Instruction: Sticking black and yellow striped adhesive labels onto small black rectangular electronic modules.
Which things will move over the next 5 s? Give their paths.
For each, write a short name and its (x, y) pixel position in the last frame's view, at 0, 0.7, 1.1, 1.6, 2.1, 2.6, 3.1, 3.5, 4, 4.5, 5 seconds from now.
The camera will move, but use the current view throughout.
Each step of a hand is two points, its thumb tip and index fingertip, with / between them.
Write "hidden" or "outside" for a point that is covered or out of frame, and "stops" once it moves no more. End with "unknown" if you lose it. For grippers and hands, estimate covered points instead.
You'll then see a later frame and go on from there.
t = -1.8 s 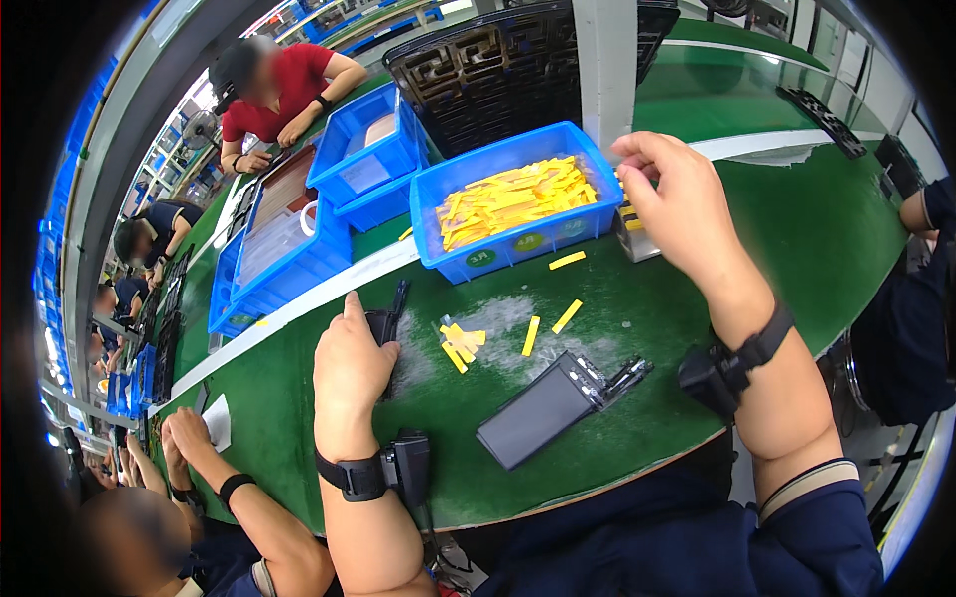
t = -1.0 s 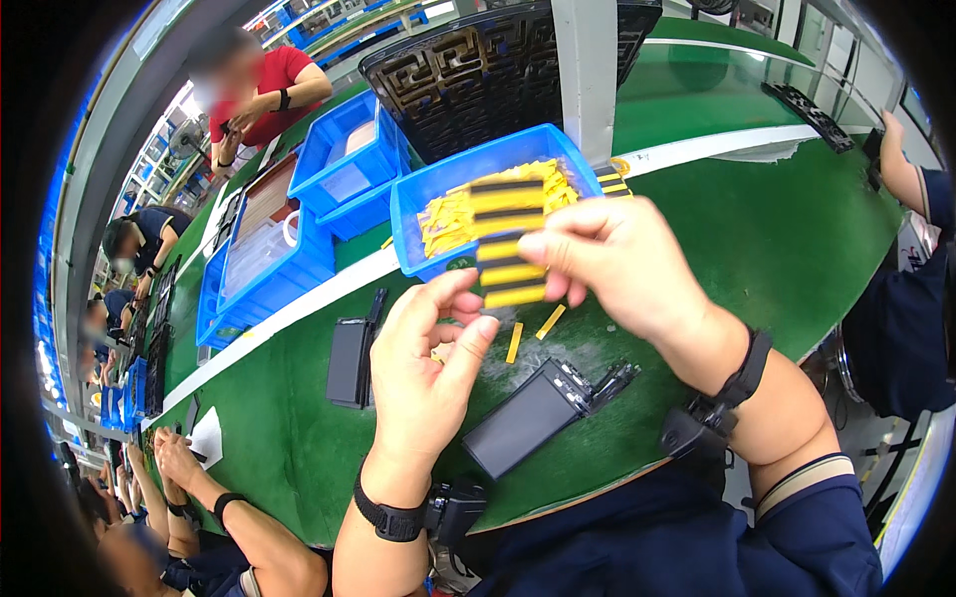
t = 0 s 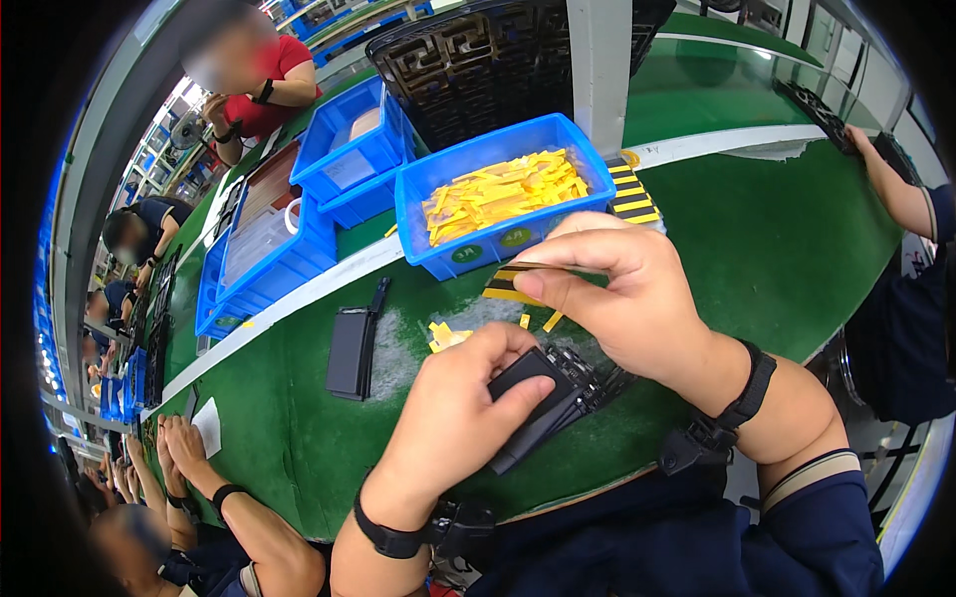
black and yellow striped label sheet: (535, 279) (562, 317) (551, 345) (510, 363) (527, 379) (579, 303) (536, 308) (554, 182) (550, 192) (537, 201) (515, 239)
black rectangular module: (526, 394) (500, 376) (494, 379) (485, 366) (473, 359) (475, 362) (472, 360) (457, 357) (483, 362) (486, 362) (351, 329)
left hand: (551, 393)/(530, 356) (504, 335)/(501, 304) (504, 343)/(504, 313) (479, 334)/(479, 298) (474, 328)/(466, 292) (466, 328)/(460, 289) (487, 334)/(470, 300) (429, 307)/(449, 299) (455, 318)/(472, 311) (459, 314)/(479, 307) (364, 296)/(343, 276)
right hand: (527, 288)/(519, 263) (523, 323)/(515, 295) (523, 333)/(514, 299) (542, 314)/(528, 295) (527, 336)/(527, 327) (550, 298)/(545, 278) (536, 314)/(532, 296) (564, 231)/(557, 166) (541, 243)/(527, 224) (542, 245)/(524, 244) (528, 285)/(527, 179)

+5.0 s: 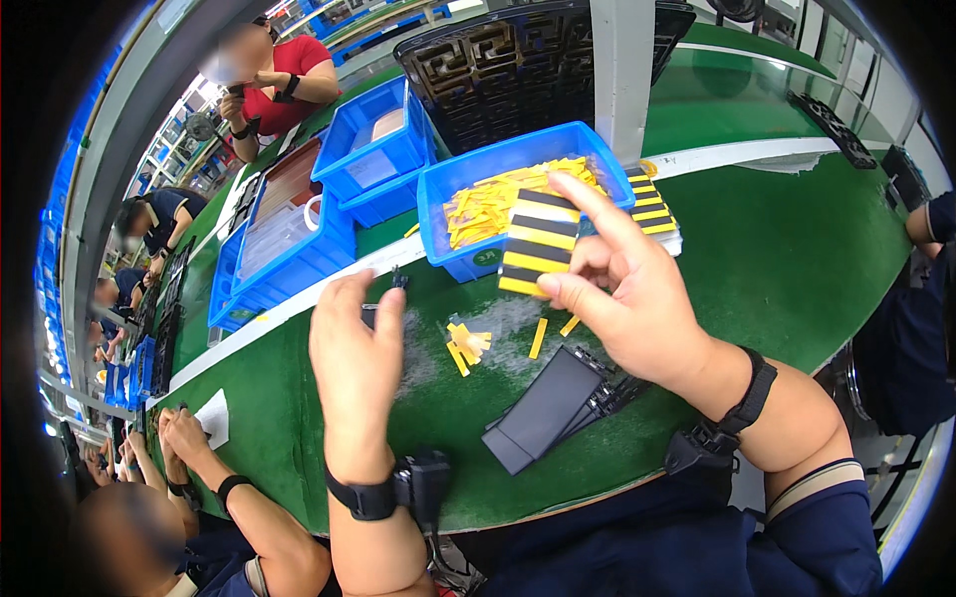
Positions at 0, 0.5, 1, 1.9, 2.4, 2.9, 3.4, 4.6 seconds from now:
black and yellow striped label sheet: (539, 243) (587, 206) (558, 282) (555, 300) (535, 331) (558, 335) (545, 279) (595, 186)
black rectangular module: (370, 325) (366, 347) (366, 347) (366, 347) (366, 347) (366, 347) (366, 347) hidden
black rectangular module: (548, 404) (548, 404) (540, 365) (527, 371) (507, 364) (502, 353) (499, 355) (508, 362)
left hand: (385, 294)/(364, 273) (475, 327)/(464, 309) (556, 356)/(535, 322) (532, 340)/(531, 308) (513, 329)/(506, 296) (506, 326)/(495, 289) (494, 324)/(483, 284) (479, 318)/(496, 311)
right hand: (551, 289)/(553, 185) (576, 236)/(575, 170) (556, 286)/(543, 258) (552, 306)/(549, 293) (568, 310)/(567, 294) (547, 330)/(554, 316) (561, 287)/(560, 274) (581, 245)/(567, 219)

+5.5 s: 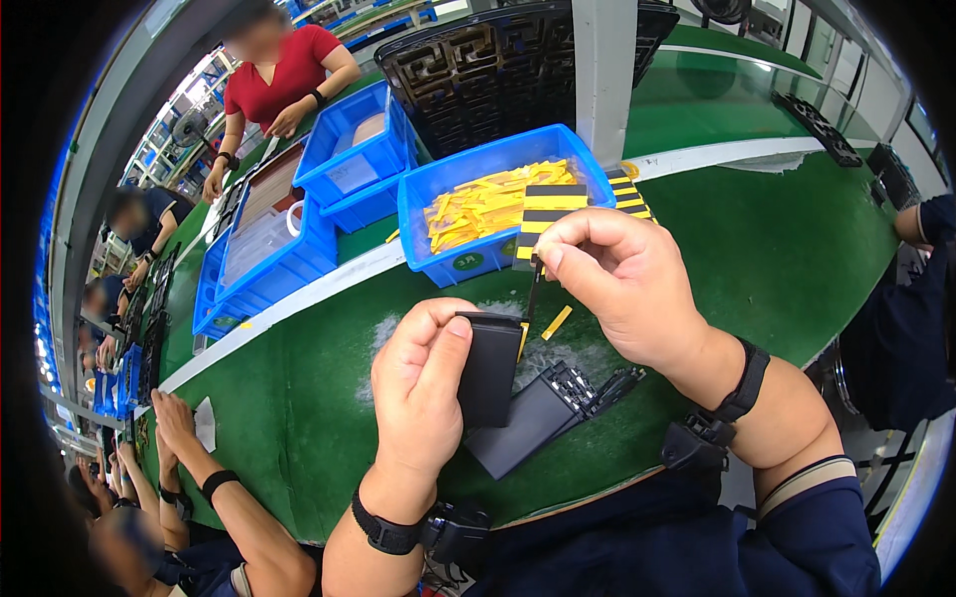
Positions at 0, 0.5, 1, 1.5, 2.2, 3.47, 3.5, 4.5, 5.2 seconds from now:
black and yellow striped label sheet: (550, 213) (512, 283) (554, 246) (532, 304) (527, 312) (499, 325) (511, 335) (574, 207) (545, 224)
black rectangular module: (487, 370) (345, 366) stops
black rectangular module: (523, 422) (523, 422) (523, 422) (501, 372) (506, 372) (474, 357) (472, 359) (467, 357) (486, 368)
left hand: (459, 319)/(478, 315) (449, 320)/(440, 288) (433, 340)/(421, 315) (514, 351)/(501, 324) (511, 346)/(505, 321) (498, 336)/(482, 291) (503, 336)/(486, 288) (448, 309)/(458, 297) (461, 322)/(478, 316)
right hand: (549, 246)/(532, 251) (520, 311)/(513, 213) (542, 267)/(537, 241) (530, 314)/(524, 294) (533, 317)/(529, 303) (533, 334)/(529, 329) (532, 338)/(529, 333) (590, 203)/(579, 179) (547, 254)/(537, 247)

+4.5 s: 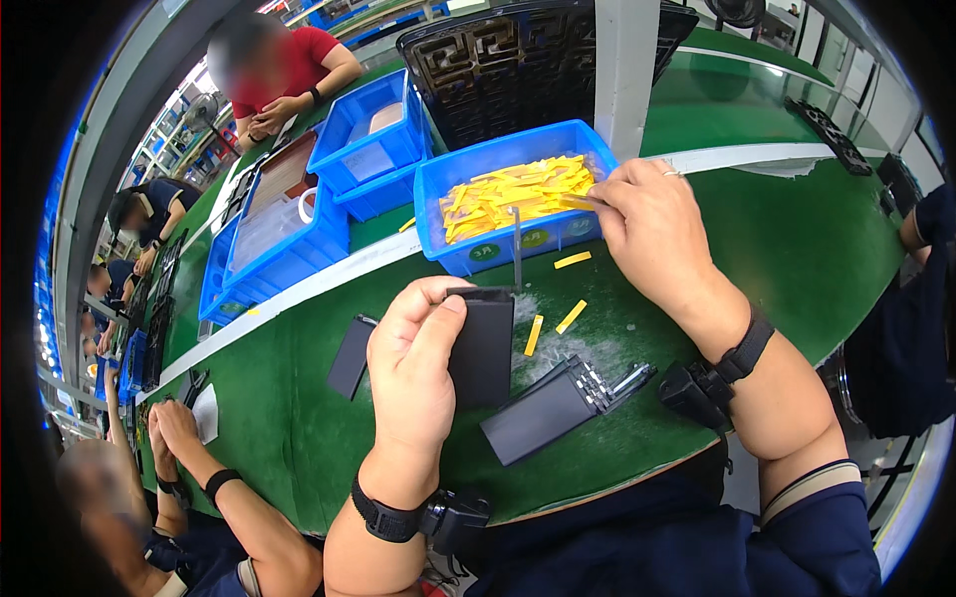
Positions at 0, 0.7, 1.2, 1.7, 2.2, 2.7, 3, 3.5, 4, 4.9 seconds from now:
black and yellow striped label sheet: (589, 201) (562, 217) (566, 207) (525, 292) (548, 260) (540, 305) (541, 310) (537, 311) (514, 304) (512, 299)
black rectangular module: (481, 349) (502, 360) (441, 335) (352, 353) stops
black rectangular module: (535, 415) (535, 415) (535, 415) (535, 415) (535, 415) (543, 393) (529, 377) (520, 371) (503, 364) (504, 359)
left hand: (461, 300)/(471, 288) (474, 314)/(492, 308) (423, 288)/(443, 287) (490, 317)/(482, 271) (552, 398)/(540, 348) (557, 388)/(546, 361) (544, 353)/(536, 325) (525, 343)/(519, 316) (497, 331)/(491, 301) (509, 329)/(495, 283)
right hand: (605, 198)/(594, 174) (564, 247)/(553, 240) (570, 247)/(557, 234) (531, 309)/(511, 255) (551, 274)/(546, 252) (548, 300)/(544, 283) (549, 306)/(541, 290) (544, 310)/(539, 298) (550, 316)/(554, 298) (549, 306)/(547, 299)

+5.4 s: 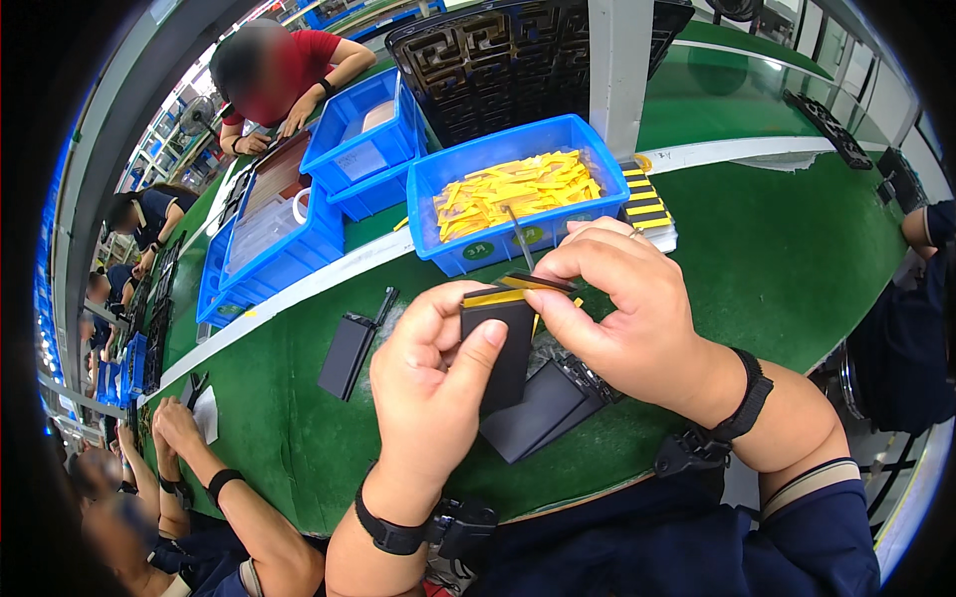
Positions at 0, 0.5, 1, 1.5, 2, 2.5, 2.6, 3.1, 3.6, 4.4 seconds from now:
black and yellow striped label sheet: (535, 284) (582, 188) (568, 200) (552, 215) (527, 258) (524, 285) (538, 264) (525, 317) (522, 319) hidden
black rectangular module: (499, 355) (482, 353) (496, 360) (496, 362) (351, 352) (337, 355) stops
black rectangular module: (535, 412) (535, 412) (535, 412) (535, 412) (535, 412) (535, 412) (535, 412) (516, 370) (516, 371) (501, 359)
left hand: (497, 325)/(486, 287) (455, 309)/(467, 294) (471, 315)/(487, 307) (475, 315)/(490, 307) (329, 304)/(326, 297) (468, 319)/(456, 292) (453, 323)/(440, 303) (523, 345)/(513, 324) (520, 339)/(518, 320) (497, 328)/(493, 299)
right hand: (546, 296)/(554, 282) (592, 205)/(580, 170) (560, 239)/(542, 227) (556, 237)/(539, 246) (547, 269)/(513, 205) (539, 277)/(530, 264) (553, 261)/(549, 249) (537, 297)/(526, 294) (537, 310)/(532, 304) (560, 273)/(565, 265)

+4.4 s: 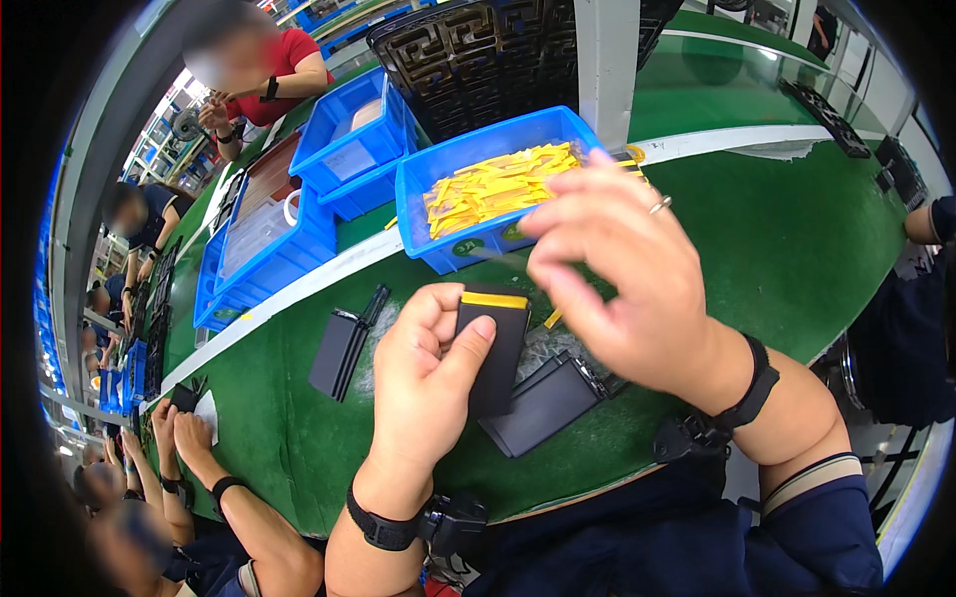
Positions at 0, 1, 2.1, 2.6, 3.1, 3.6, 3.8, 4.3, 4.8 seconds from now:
black rectangular module: (493, 355) (491, 345) (479, 338) (476, 337) (485, 347) (494, 348) (495, 350) (497, 349) (343, 340)
left hand: (490, 323)/(487, 294) (485, 315)/(477, 280) (479, 312)/(462, 282) (477, 307)/(462, 284) (486, 312)/(479, 288) (491, 320)/(484, 291) (491, 321)/(488, 293) (492, 315)/(487, 288) (324, 301)/(328, 287)
right hand: (552, 266)/(557, 258) (537, 288)/(545, 278) (527, 301)/(526, 298) (524, 294)/(518, 275) (556, 203)/(558, 160) (569, 206)/(559, 186) (557, 217)/(547, 199) (552, 226)/(538, 225) (541, 249)/(523, 191)

